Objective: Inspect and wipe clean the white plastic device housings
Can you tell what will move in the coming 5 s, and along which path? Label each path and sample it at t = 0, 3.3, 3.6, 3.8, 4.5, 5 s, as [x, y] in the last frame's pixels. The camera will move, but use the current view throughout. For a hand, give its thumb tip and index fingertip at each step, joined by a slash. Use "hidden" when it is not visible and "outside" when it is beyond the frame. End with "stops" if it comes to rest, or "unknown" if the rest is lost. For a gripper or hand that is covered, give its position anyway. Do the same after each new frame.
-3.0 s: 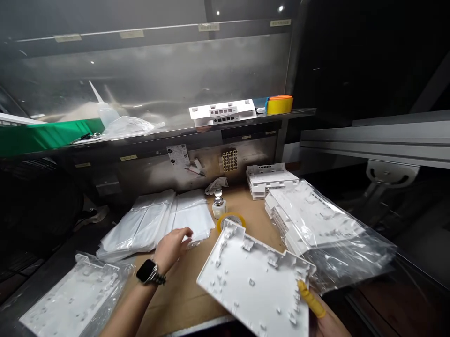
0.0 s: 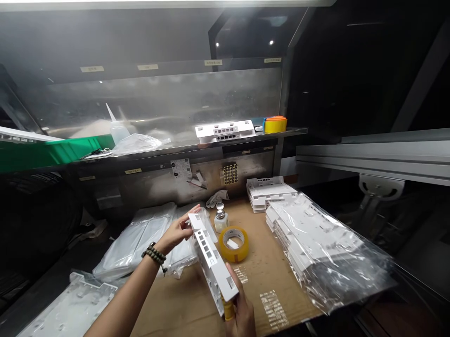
white plastic device housing: [212, 262] hidden hidden hidden [68, 319] [68, 319]
white plastic device housing: hidden hidden outside [298, 229] outside outside
clear plastic bag: [188, 245] hidden hidden hidden [76, 333] [76, 333]

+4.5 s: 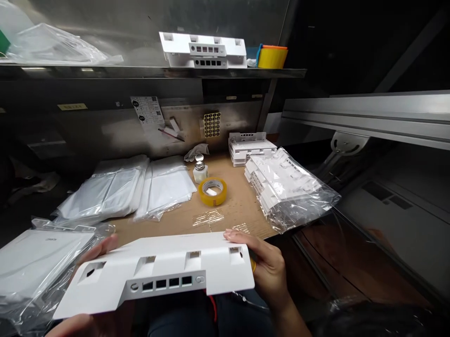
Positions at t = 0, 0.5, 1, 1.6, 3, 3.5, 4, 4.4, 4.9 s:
white plastic device housing: [158, 271] [174, 267] [185, 267] [197, 264] [192, 240] [189, 241] [172, 263] [187, 262] [192, 258]
left hand: [93, 277]/[105, 243] [89, 281]/[121, 244] unknown
right hand: [235, 252]/[230, 239] [239, 247]/[237, 234] [239, 248]/[236, 235] [243, 251]/[241, 237] [253, 250]/[251, 227] [248, 249]/[245, 226] [245, 249]/[243, 227] [249, 247]/[247, 234] [247, 242]/[245, 231]

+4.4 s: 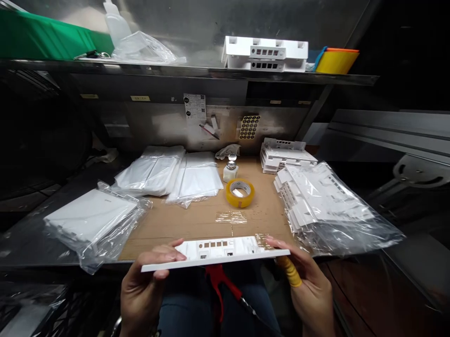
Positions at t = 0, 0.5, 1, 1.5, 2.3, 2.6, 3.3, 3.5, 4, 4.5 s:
white plastic device housing: [217, 254] [219, 252] [176, 227] [189, 223] [184, 223] [186, 226] [194, 231] [203, 230] [210, 215] [190, 224]
small white wipe: [238, 193] [238, 193] [235, 191] [230, 160] [194, 215] [189, 232] [202, 233] [250, 185] [241, 223] [198, 263]
left hand: [161, 268]/[170, 263] [179, 274]/[180, 262] [169, 246]/[164, 237] [188, 241]/[189, 226] [182, 242]/[186, 230] [185, 248]/[191, 233] [191, 253]/[199, 241] [191, 252]/[196, 240] [147, 246]/[152, 205] [162, 217]/[190, 204]
right hand: [278, 260]/[278, 246] [275, 253]/[274, 241] [233, 188]/[236, 187] [232, 164]/[234, 160] [203, 213]/[197, 210] [200, 228]/[193, 226] [215, 225]/[210, 224] [254, 193]/[251, 189] [241, 231]/[239, 221] [208, 276]/[199, 263]

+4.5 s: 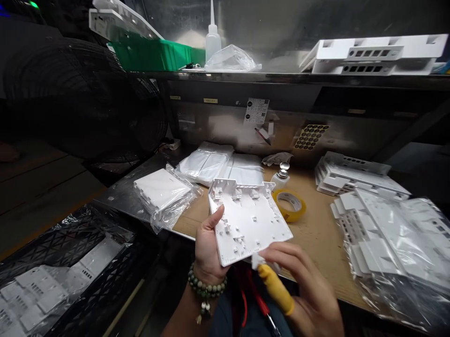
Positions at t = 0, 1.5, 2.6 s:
white plastic device housing: [247, 221] [220, 228] [247, 245]
small white wipe: [257, 261] [305, 239] [314, 205]
left hand: [225, 206]/[249, 201] [176, 213]/[202, 202] [212, 227]/[214, 204]
right hand: [268, 278]/[262, 261] [297, 248]/[293, 245] [319, 216]/[309, 207]

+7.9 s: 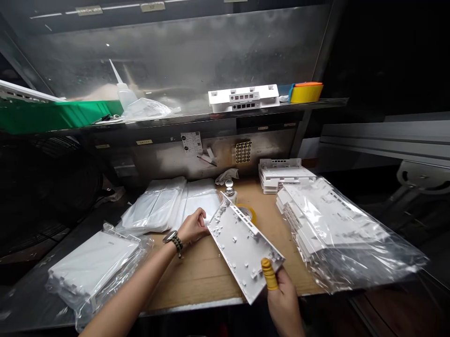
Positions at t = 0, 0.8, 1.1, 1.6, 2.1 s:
white plastic device housing: [243, 245] [238, 251] [231, 251] [234, 256] [247, 251]
clear plastic bag: [200, 202] [202, 215] [204, 212] [206, 219] [220, 226]
left hand: [210, 221]/[208, 220] [201, 225]/[218, 208] [202, 213]/[215, 197] [205, 209]/[216, 205] [211, 230]/[212, 231]
right hand: [260, 263]/[256, 260] [254, 291]/[250, 278] [250, 289]/[247, 263] [258, 290]/[252, 257] [269, 282]/[262, 260]

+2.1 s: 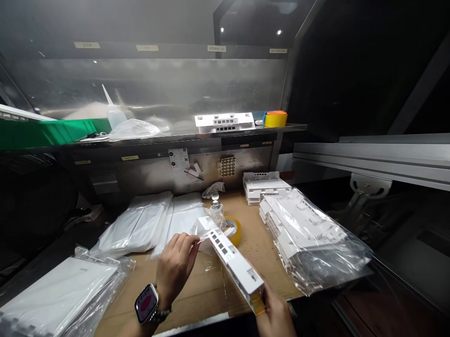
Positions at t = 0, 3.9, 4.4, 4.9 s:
white plastic device housing: [231, 260] [297, 217] stops
white plastic device housing: hidden [362, 168] [171, 317] outside
clear plastic bag: [205, 238] [311, 236] stops
right hand: [251, 288]/[245, 269] outside [257, 304]/[245, 283] [259, 311]/[249, 290]

